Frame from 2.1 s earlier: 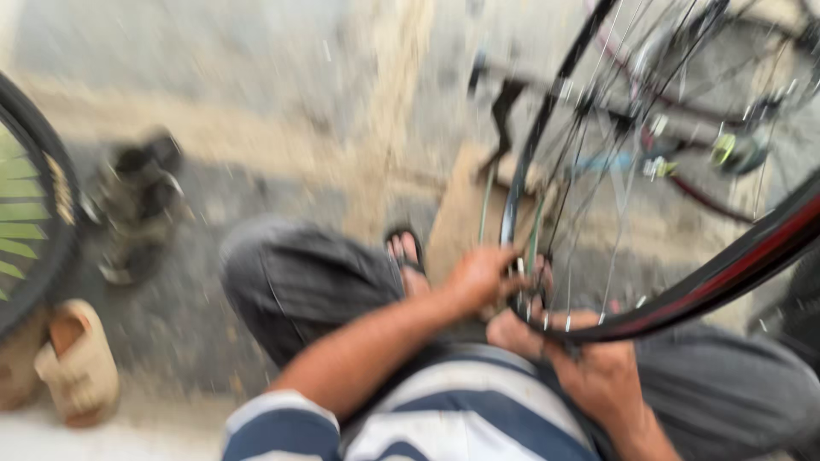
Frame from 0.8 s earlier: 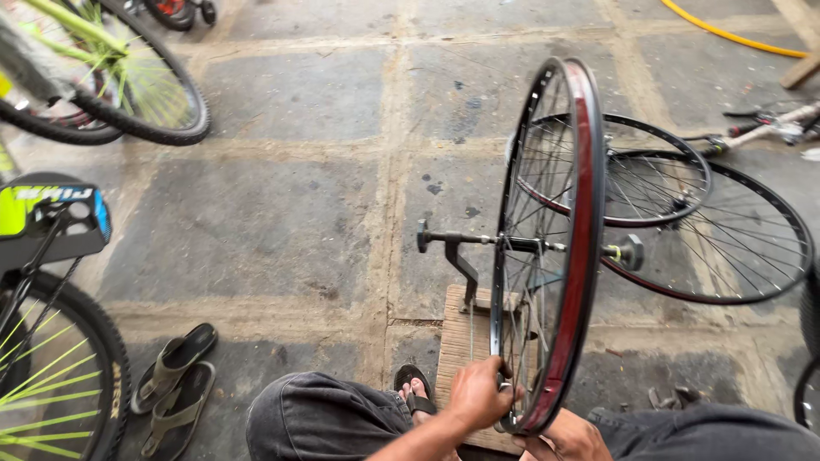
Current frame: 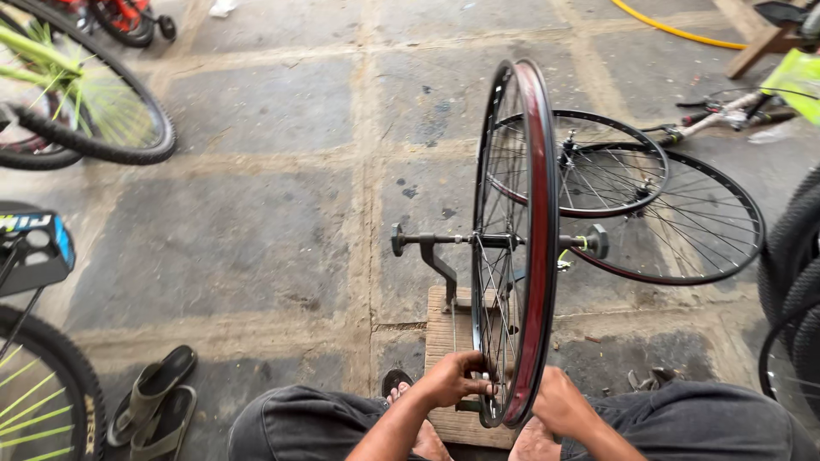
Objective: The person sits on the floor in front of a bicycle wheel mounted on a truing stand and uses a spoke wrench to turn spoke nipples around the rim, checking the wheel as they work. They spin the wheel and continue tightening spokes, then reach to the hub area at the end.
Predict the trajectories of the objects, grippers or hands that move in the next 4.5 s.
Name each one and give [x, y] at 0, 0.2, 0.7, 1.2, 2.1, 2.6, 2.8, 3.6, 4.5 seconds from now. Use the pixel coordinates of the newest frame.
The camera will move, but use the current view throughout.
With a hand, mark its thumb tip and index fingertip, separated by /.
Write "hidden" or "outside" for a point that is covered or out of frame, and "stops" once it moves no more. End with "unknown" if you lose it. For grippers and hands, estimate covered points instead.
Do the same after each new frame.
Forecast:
black bicycle wheel with red rim tape: [515, 243] [516, 243] [518, 240] [536, 237] [541, 275] stops
small round metal spoke wrench: hidden [483, 373] hidden hidden [532, 344] stops
left hand: [498, 391]/[501, 373] [478, 385]/[477, 364] [513, 341]/[510, 323] [481, 436]/[485, 410] [491, 438]/[490, 414] [492, 439]/[490, 415] [507, 448]/[494, 412] [485, 441]/[484, 412] [498, 445]/[496, 419]
right hand: [512, 385]/[509, 376] [485, 379]/[490, 358] [501, 357]/[506, 335] [524, 346]/[527, 329] [527, 350]/[527, 335] [524, 351]/[526, 338] [522, 349]/[523, 333] [522, 355]/[522, 340] [522, 354]/[523, 340]

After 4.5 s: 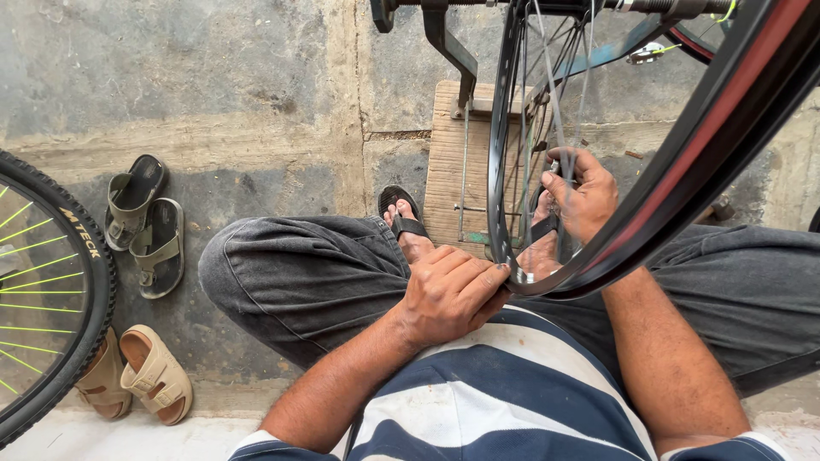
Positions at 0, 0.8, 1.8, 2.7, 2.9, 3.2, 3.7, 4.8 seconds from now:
black bicycle wheel with red rim tape: [615, 79] outside outside outside outside [595, 5] [597, 5] outside
small round metal spoke wrench: [553, 168] hidden hidden [515, 179] [514, 180] [513, 180] [510, 182] [508, 190]
left hand: [504, 289]/[506, 266] [531, 170]/[510, 127] [524, 180]/[505, 126] [514, 172]/[515, 161] [522, 191]/[523, 175] [518, 212]/[501, 194] [509, 179]/[502, 170] [508, 204]/[502, 184]
right hand: [546, 176]/[551, 158] [512, 199]/[509, 173] [498, 198]/[505, 183] [507, 194]/[502, 174] [510, 206]/[508, 177] [512, 209]/[513, 178] [497, 194]/[492, 172] [517, 214]/[511, 178]

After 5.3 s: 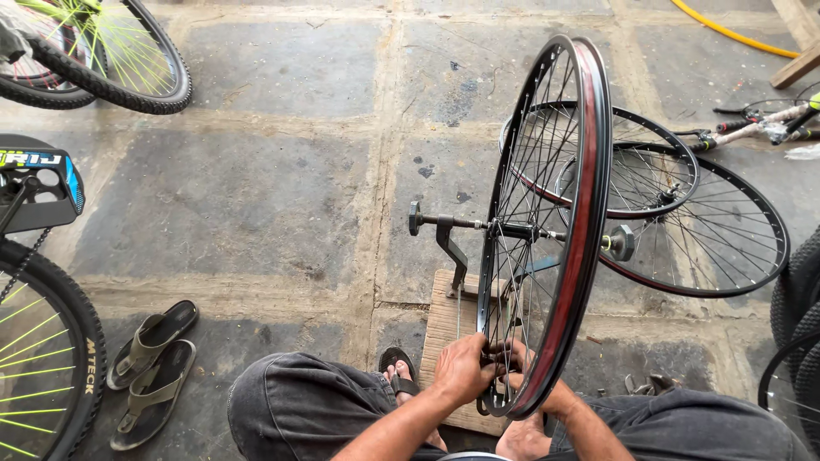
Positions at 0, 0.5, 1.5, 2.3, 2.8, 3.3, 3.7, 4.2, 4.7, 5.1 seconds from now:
black bicycle wheel with red rim tape: [545, 230] [548, 228] [558, 270] [549, 264] [555, 267] stops
small round metal spoke wrench: [496, 357] [506, 353] [526, 344] [526, 344] [525, 342] [523, 344] stops
left hand: [501, 368]/[483, 351] [535, 358]/[525, 330] [487, 426]/[487, 404] [512, 315]/[501, 281] [483, 363]/[505, 375] [449, 356]/[438, 370] [451, 363]/[448, 373] [451, 373]/[450, 363] [444, 372]/[444, 353] [487, 432]/[486, 406]
right hand: [498, 377]/[485, 347] [508, 339]/[509, 328] [532, 343]/[534, 336] [530, 341]/[532, 334] [529, 339]/[532, 332] [528, 342]/[530, 335] stops

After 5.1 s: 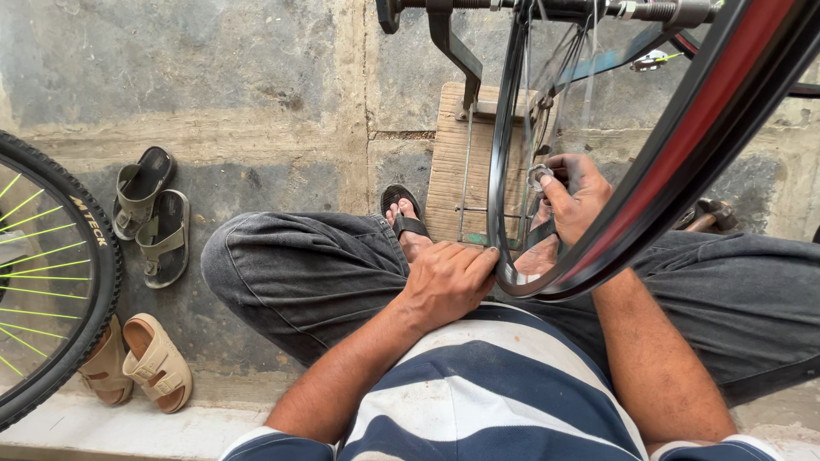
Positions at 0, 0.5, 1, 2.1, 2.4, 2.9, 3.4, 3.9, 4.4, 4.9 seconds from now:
black bicycle wheel with red rim tape: [615, 79] [615, 76] [616, 71] [616, 78] [615, 75] [616, 75] [617, 76] [613, 78] [613, 79] [618, 63]
small round metal spoke wrench: [541, 177] [533, 189] [521, 197] [513, 200] [505, 199] [510, 190] [538, 173] [539, 173] [531, 179] [506, 194]
left hand: [494, 279]/[494, 255] [495, 282]/[497, 261] [500, 279]/[498, 256] [504, 283]/[505, 260] [503, 282]/[505, 260] [515, 299]/[504, 259] [490, 265]/[493, 249] [489, 266]/[495, 245] [497, 280]/[497, 260] [494, 282]/[497, 259]
right hand: [546, 177]/[550, 164] [534, 186]/[535, 172] [526, 198]/[527, 183] [488, 208]/[518, 201] [501, 209]/[499, 193] [513, 191]/[511, 176] [542, 174]/[542, 158] [542, 178]/[541, 161] [536, 181]/[536, 166] [511, 200]/[508, 181]

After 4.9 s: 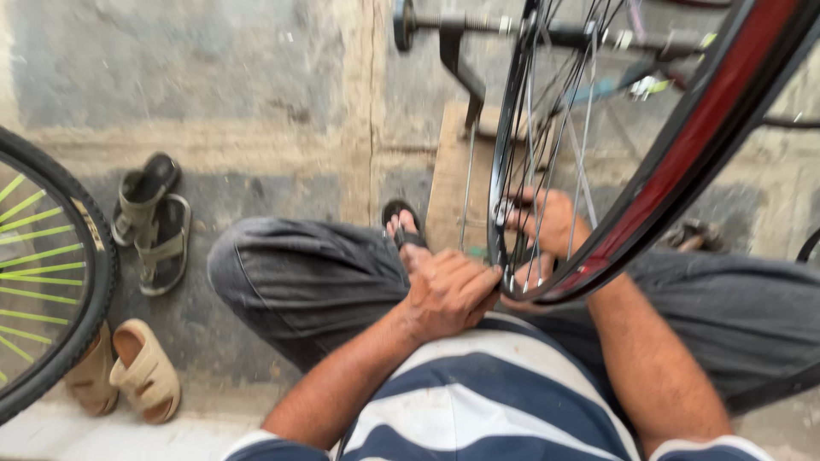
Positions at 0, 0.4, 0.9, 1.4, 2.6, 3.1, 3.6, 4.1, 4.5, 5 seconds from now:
black bicycle wheel with red rim tape: [612, 90] [589, 44] [587, 44] [592, 36] [591, 38] [607, 39] [591, 39] [589, 39] [592, 37] [624, 34]
small round metal spoke wrench: [505, 210] [500, 203] [500, 204] [501, 205] [501, 206] [525, 196] hidden hidden hidden hidden
left hand: [494, 294]/[497, 271] [494, 281]/[497, 265] [497, 282]/[494, 266] [493, 280]/[496, 266] [495, 283]/[495, 265] [533, 296]/[515, 251] [492, 272]/[492, 255] [491, 273]/[489, 256] [493, 276]/[492, 259] [559, 291]/[539, 232]
right hand: [510, 217]/[507, 198] [487, 209]/[488, 193] [486, 214]/[492, 195] [480, 213]/[499, 203] [488, 217]/[488, 199] [518, 201]/[528, 176] [533, 197]/[548, 179] [532, 196]/[551, 189] [534, 194]/[550, 176] [535, 193]/[549, 171]

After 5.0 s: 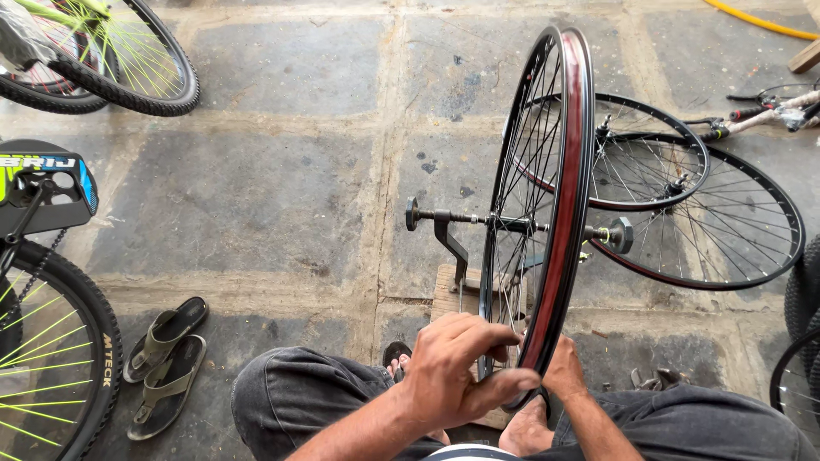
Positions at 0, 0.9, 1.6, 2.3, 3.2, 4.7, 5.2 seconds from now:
black bicycle wheel with red rim tape: [537, 222] [554, 256] [554, 255] [553, 254] [556, 219] [541, 223] [537, 223]
left hand: [527, 387]/[509, 344] [483, 421]/[484, 394] [483, 419]/[484, 394] [486, 423]/[487, 400] [499, 315]/[494, 295] [504, 359]/[485, 343] [502, 319]/[494, 320]
right hand: [516, 336]/[526, 318] [513, 339]/[524, 321] [515, 343]/[526, 325] [513, 342]/[525, 324] [498, 345]/[499, 311] [508, 370]/[495, 335] [490, 341]/[490, 332]

